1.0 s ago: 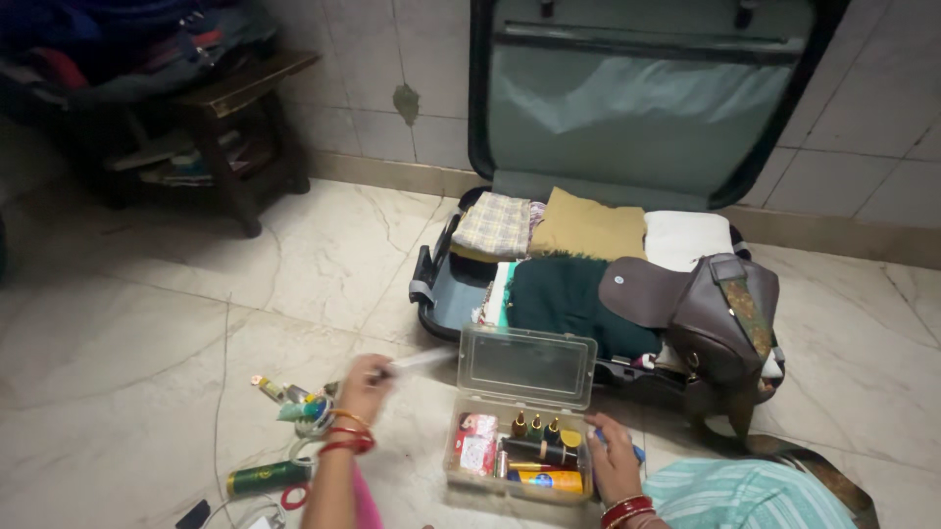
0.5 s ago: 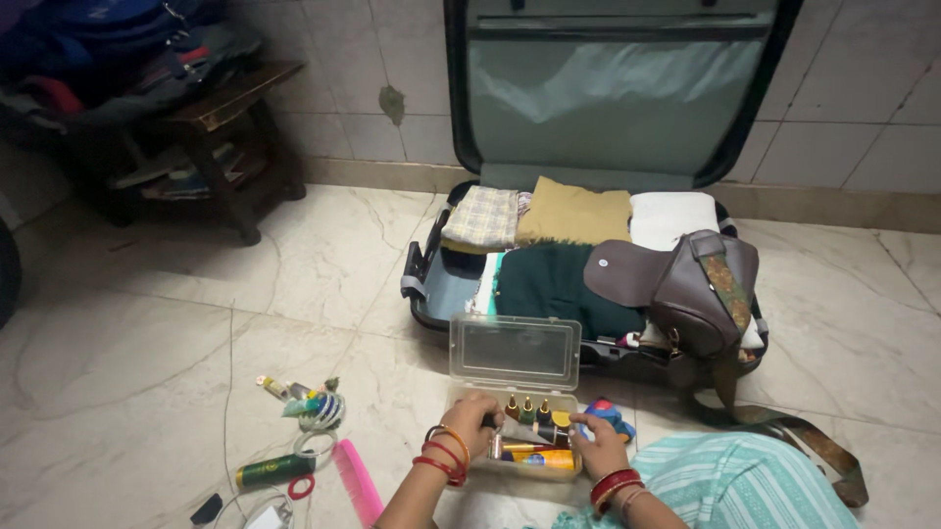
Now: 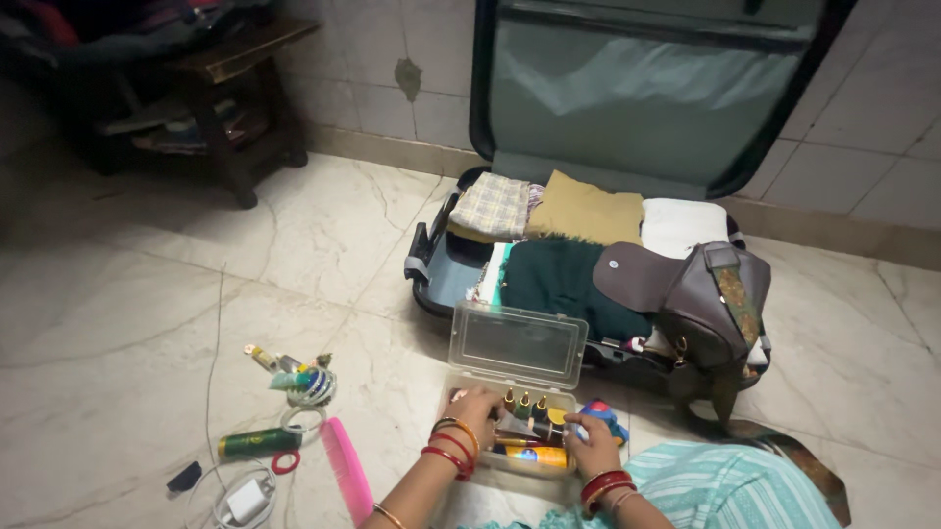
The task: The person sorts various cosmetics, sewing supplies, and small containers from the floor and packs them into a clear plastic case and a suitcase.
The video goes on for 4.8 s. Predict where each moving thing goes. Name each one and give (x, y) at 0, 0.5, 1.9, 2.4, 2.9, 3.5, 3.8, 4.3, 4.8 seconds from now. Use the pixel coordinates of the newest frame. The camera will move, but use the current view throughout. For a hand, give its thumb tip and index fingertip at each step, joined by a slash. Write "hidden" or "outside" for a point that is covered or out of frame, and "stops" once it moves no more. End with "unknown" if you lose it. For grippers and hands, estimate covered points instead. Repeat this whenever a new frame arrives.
small light green tube: (291, 381) (291, 381) (291, 381) (291, 381) (291, 381) (291, 381) (286, 382) (277, 383) (362, 351)
left hand: (488, 422)/(498, 413) (517, 428)/(524, 412) (492, 448)/(490, 425) (493, 449)/(497, 429) (505, 448)/(518, 437) (345, 370)/(346, 359) (296, 396)/(289, 383) (297, 387)/(298, 386) (357, 353)/(351, 339)
right hand: (565, 436)/(566, 419) (566, 434)/(567, 418) (568, 448)/(567, 443) (568, 442)/(574, 442) (572, 456)/(573, 437) (543, 465)/(538, 435) (541, 468)/(541, 418) (555, 473)/(548, 425) (545, 442)/(550, 405)

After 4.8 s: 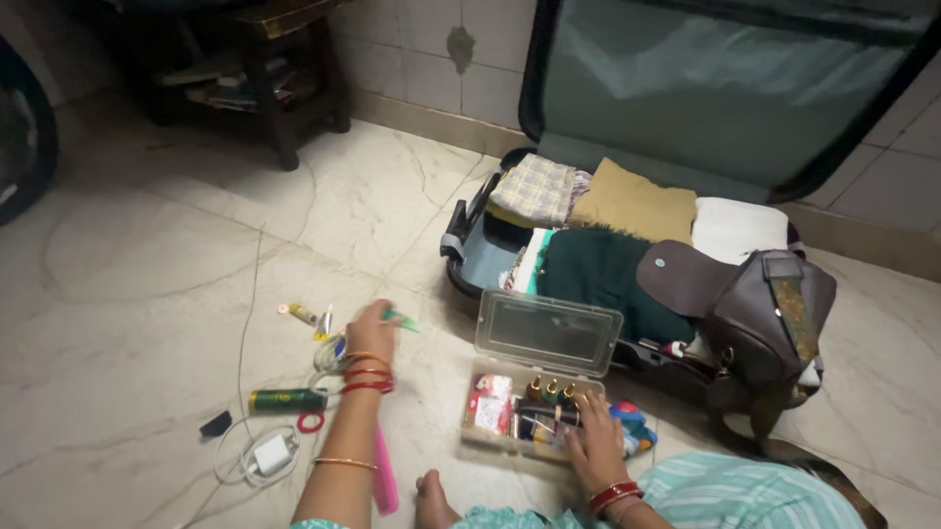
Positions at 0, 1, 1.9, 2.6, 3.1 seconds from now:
small light green tube: (398, 319) (599, 405) (562, 410) stops
thin white stick: hidden (487, 369) (469, 364) (467, 357) (327, 322)
blue multicolored cloth bundle: (632, 426) (632, 426) (632, 426) (618, 421) (633, 464)
left hand: (394, 320)/(389, 305) (496, 376)/(499, 359) (479, 370)/(480, 353) (478, 363)/(477, 348) (343, 316)/(337, 301)
right hand: (570, 434)/(580, 398) (624, 410)/(617, 406) (591, 417)/(574, 403) (629, 407)/(622, 403) (644, 455)/(650, 454)

